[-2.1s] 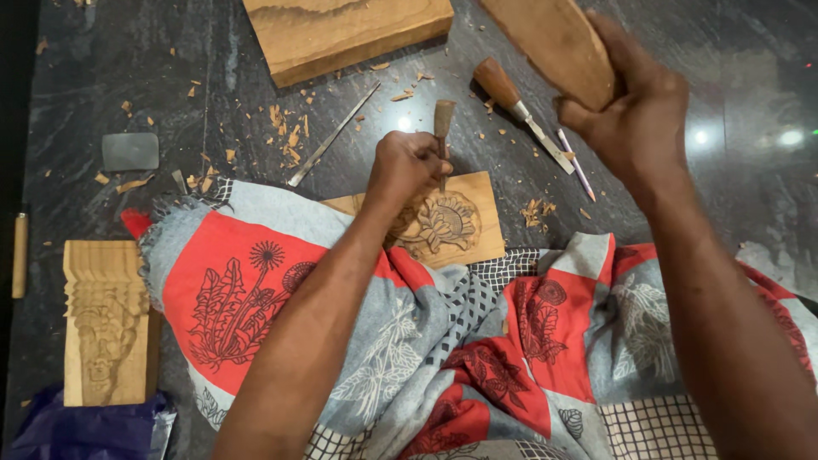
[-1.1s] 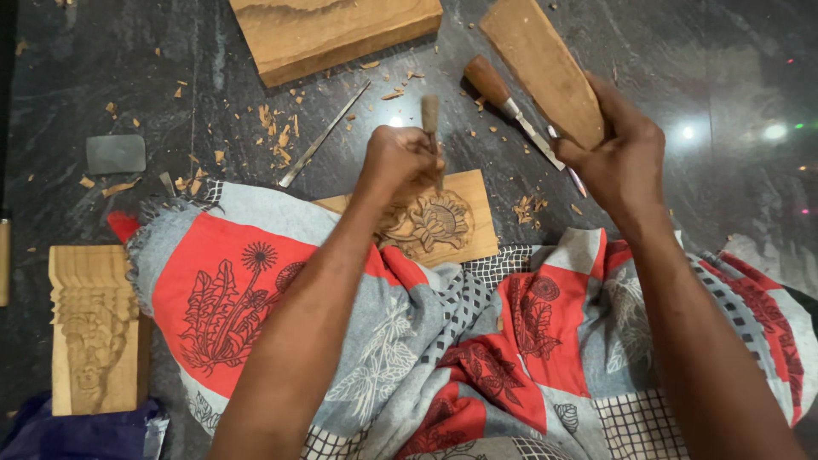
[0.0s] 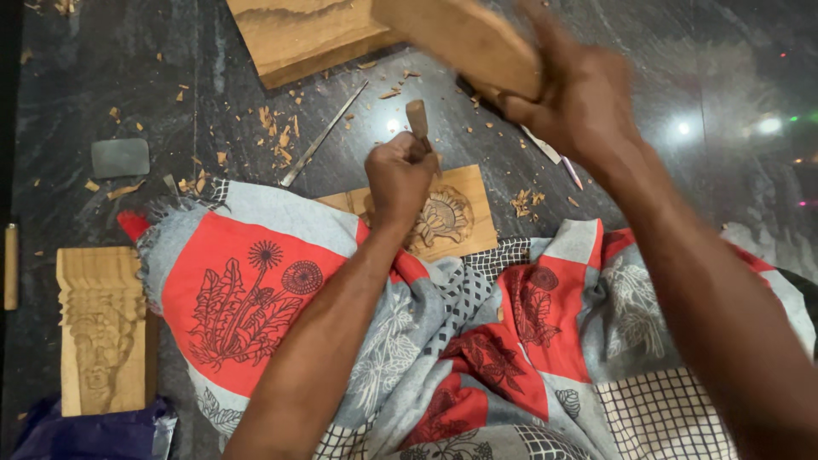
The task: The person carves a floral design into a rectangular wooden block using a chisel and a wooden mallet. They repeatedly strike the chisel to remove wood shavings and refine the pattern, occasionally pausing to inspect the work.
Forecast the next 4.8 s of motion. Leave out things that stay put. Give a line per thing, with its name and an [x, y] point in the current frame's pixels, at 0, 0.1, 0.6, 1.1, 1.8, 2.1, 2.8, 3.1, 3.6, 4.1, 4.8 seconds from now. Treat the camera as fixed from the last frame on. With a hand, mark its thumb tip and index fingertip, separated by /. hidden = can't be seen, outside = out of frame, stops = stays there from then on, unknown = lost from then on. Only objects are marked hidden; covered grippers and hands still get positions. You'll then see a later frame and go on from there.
wooden block mallet: [460, 41] [540, 41] [644, 156] [640, 155] [619, 158] [519, 158] [603, 151] [589, 155] [584, 156] [565, 124] [545, 193]
small carving chisel: [421, 141] [421, 139] [422, 158] [431, 159] [437, 163] [447, 178] [399, 135] [416, 147] [424, 152] [442, 170] [424, 116]
left hand: [435, 154]/[432, 155] [441, 152]/[438, 150] [441, 162]/[436, 165] [447, 165]/[442, 166] [450, 169]/[447, 170] [452, 179]/[448, 181] [421, 137]/[413, 131] [427, 156]/[430, 140] [430, 159]/[437, 142] [446, 181]/[450, 166] [428, 125]/[428, 120]
right hand: [510, 108]/[524, 17] [531, 112]/[570, 48] [586, 237]/[622, 211] [585, 235]/[621, 214] [575, 236]/[622, 213] [564, 216]/[588, 158] [574, 228]/[654, 162] [566, 233]/[636, 164] [560, 234]/[631, 165] [564, 213]/[623, 151] [533, 237]/[539, 211]

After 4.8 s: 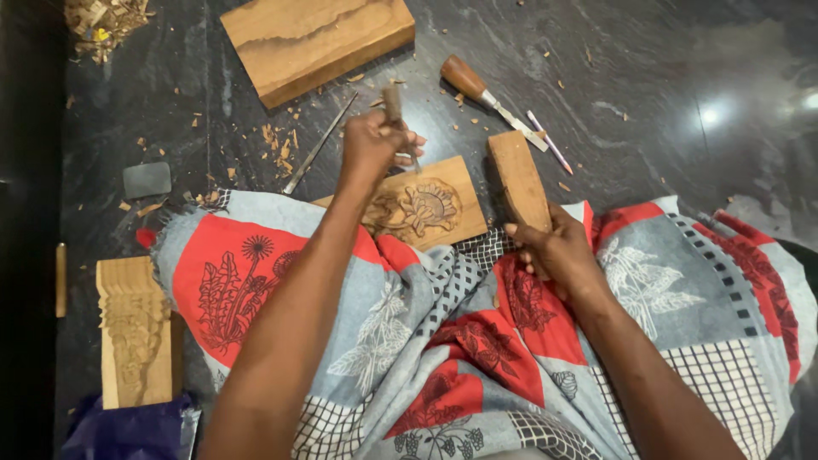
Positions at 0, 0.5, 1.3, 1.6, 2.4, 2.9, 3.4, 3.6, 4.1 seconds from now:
wooden block mallet: [521, 185] [525, 165] [465, 92] [465, 77] [519, 123] [515, 95] [468, 89] [500, 80] [497, 65]
small carving chisel: [403, 125] [417, 132] [432, 147] [431, 145] [417, 133] [433, 147] [426, 142] [393, 113] [398, 135]
left hand: [407, 133]/[407, 129] [422, 146]/[422, 130] [432, 163]/[440, 147] [432, 162]/[442, 145] [422, 142]/[424, 129] [427, 164]/[438, 151] [426, 153]/[432, 141] [405, 133]/[400, 116] [404, 149]/[402, 135]
right hand: [512, 229]/[520, 204] [511, 212]/[525, 193] [505, 142]/[496, 62] [490, 129]/[496, 59] [517, 177]/[543, 120] [511, 160]/[542, 94] [498, 146]/[504, 74] [504, 140]/[532, 71] [499, 134]/[535, 58]

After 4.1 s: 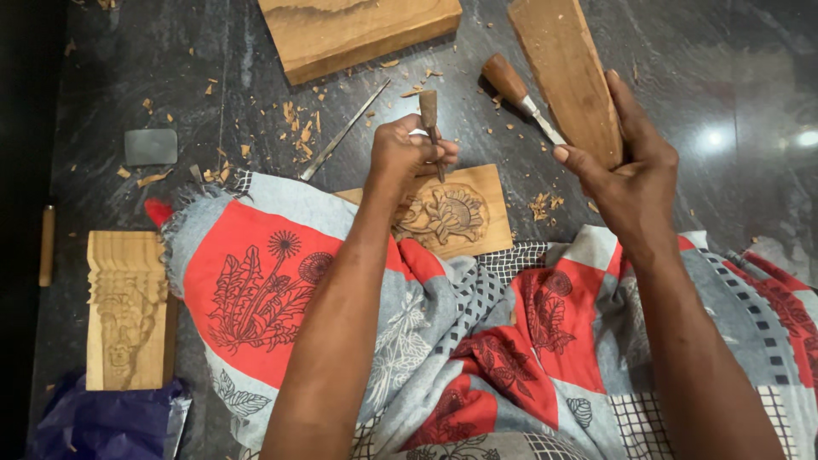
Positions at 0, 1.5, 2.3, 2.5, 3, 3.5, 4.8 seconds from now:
wooden block mallet: [570, 79] [501, 57] [522, 77] [575, 157] [557, 202] [556, 202] [554, 110]
small carving chisel: [433, 134] [404, 151] [417, 142] [432, 120] [478, 140] [467, 131] [482, 146]
left hand: [438, 150]/[438, 135] [423, 162]/[415, 152] [435, 152]/[427, 140] [443, 134]/[440, 119] [478, 155]/[482, 143] [468, 144]/[472, 134] [480, 159]/[486, 153]
right hand: [558, 154]/[614, 78] [513, 131]/[545, 32] [531, 156]/[566, 71] [565, 205]/[578, 175] [553, 230]/[552, 217] [549, 228]/[548, 220] [578, 187]/[614, 121]

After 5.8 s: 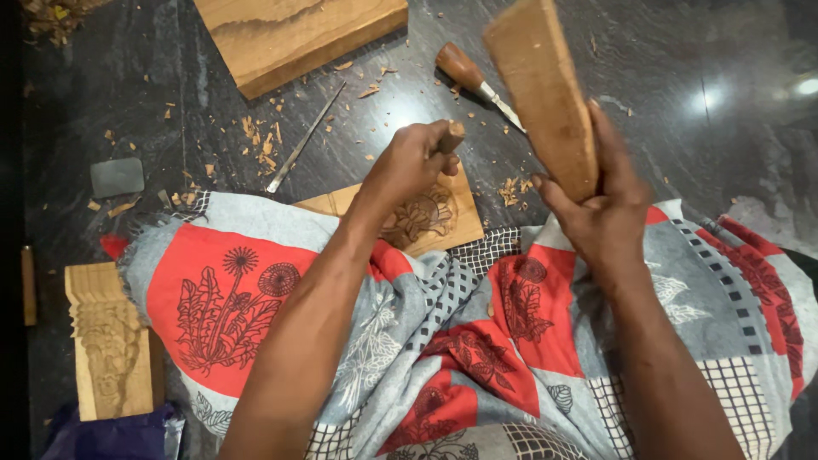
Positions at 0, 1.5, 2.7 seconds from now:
wooden block mallet: [544, 97] [594, 135] [573, 190]
small carving chisel: [445, 147] [474, 172] [490, 178]
left hand: [441, 154]/[446, 151] [475, 178]/[477, 173] [473, 185]/[483, 182]
right hand: [535, 185]/[586, 110] [566, 217]/[639, 151] [529, 249]/[584, 202]

